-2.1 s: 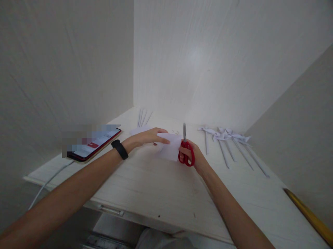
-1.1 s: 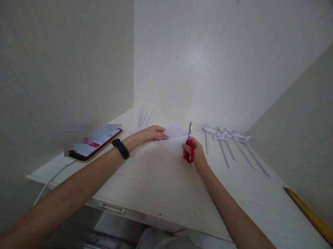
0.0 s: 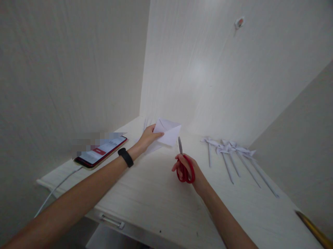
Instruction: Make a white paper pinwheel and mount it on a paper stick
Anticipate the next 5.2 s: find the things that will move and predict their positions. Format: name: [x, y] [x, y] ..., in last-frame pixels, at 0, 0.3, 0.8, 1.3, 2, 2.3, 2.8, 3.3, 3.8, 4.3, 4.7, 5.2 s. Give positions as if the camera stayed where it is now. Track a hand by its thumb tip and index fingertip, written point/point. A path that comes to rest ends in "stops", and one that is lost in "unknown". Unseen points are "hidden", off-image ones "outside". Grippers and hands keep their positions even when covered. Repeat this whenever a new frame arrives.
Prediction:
creased white paper square: [167, 131] [167, 133] [167, 132] [170, 130] [172, 128] [173, 130] stops
right hand: [180, 154]/[177, 159] [178, 159]/[180, 155] [188, 156]/[177, 154] [181, 155]/[180, 157] [184, 159]/[176, 159] [184, 159]/[175, 160] [184, 160]/[175, 160] [185, 160]/[176, 161] [185, 161]/[175, 162] [185, 160]/[175, 160] stops

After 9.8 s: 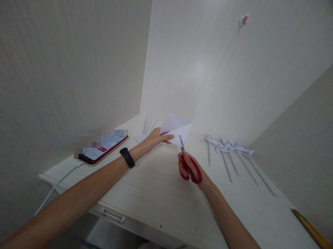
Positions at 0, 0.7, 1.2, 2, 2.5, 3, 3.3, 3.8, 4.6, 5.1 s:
creased white paper square: [176, 129] [178, 132] [178, 133] [177, 132] [178, 134] [177, 134] [179, 138] stops
left hand: [175, 137]/[173, 136] [176, 140]/[174, 140] [176, 141]/[174, 140] [175, 140]/[174, 140] [176, 141]/[174, 140] [176, 142]/[174, 141] [177, 146]/[175, 146] stops
right hand: [184, 154]/[179, 161] [184, 155]/[176, 161] [182, 156]/[178, 164] [181, 155]/[179, 163] [180, 155]/[176, 164] [183, 155]/[177, 162] [183, 156]/[177, 167] [183, 154]/[179, 168] [179, 155]/[176, 164] [178, 155]/[175, 164]

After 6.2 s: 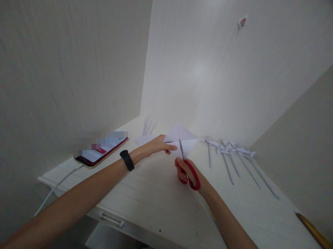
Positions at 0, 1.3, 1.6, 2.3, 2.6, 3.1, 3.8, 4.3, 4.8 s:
red-handled scissors: [185, 163] [185, 162] [185, 162] [184, 162] [185, 163] [184, 163] [184, 163] [187, 161] [191, 160]
creased white paper square: [180, 140] [180, 141] [181, 141] [179, 141] [179, 141] [179, 141] [178, 140] [169, 127] [175, 154]
left hand: [178, 149]/[175, 149] [179, 146]/[179, 145] [179, 147]/[178, 145] [179, 147]/[178, 146] [179, 147]/[179, 146] [178, 147]/[179, 146] [177, 145]/[177, 143] [169, 132]/[171, 130] [172, 154]/[173, 154]
right hand: [178, 157]/[176, 166] [182, 156]/[176, 167] [181, 156]/[176, 167] [181, 156]/[177, 167] [180, 156]/[177, 167] [180, 156]/[177, 167] [181, 156]/[176, 167] [186, 154]/[178, 162] [183, 156]/[183, 164]

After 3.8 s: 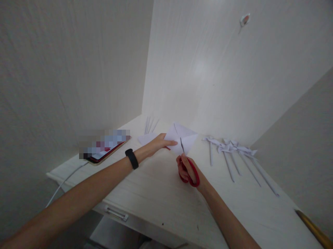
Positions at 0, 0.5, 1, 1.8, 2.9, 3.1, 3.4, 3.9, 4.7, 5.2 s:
red-handled scissors: [186, 160] [188, 159] [193, 158] [197, 158] [185, 158] stops
creased white paper square: [180, 138] [170, 126] [176, 152] [182, 143] [173, 124] [174, 125] [177, 129] [177, 130] [179, 129] [181, 128]
left hand: [178, 144]/[178, 142] [171, 131]/[173, 129] [174, 152]/[174, 153] [178, 147]/[179, 147] [167, 124]/[166, 120] [168, 125]/[167, 120] [172, 129]/[170, 123] [173, 130]/[171, 124] [176, 134]/[175, 133] [179, 139]/[178, 139]
right hand: [182, 154]/[178, 164] [188, 152]/[179, 160] [184, 154]/[185, 162] [190, 150]/[188, 158] [183, 155]/[175, 160] [183, 156]/[173, 160] [183, 156]/[173, 162] [184, 155]/[173, 163] [183, 155]/[174, 162] [183, 155]/[174, 160]

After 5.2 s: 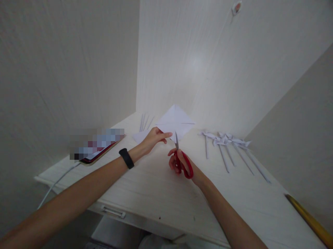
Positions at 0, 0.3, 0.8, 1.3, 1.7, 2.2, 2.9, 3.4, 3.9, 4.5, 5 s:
left hand: [173, 134]/[172, 134] [176, 140]/[174, 140] [176, 140]/[173, 145] stops

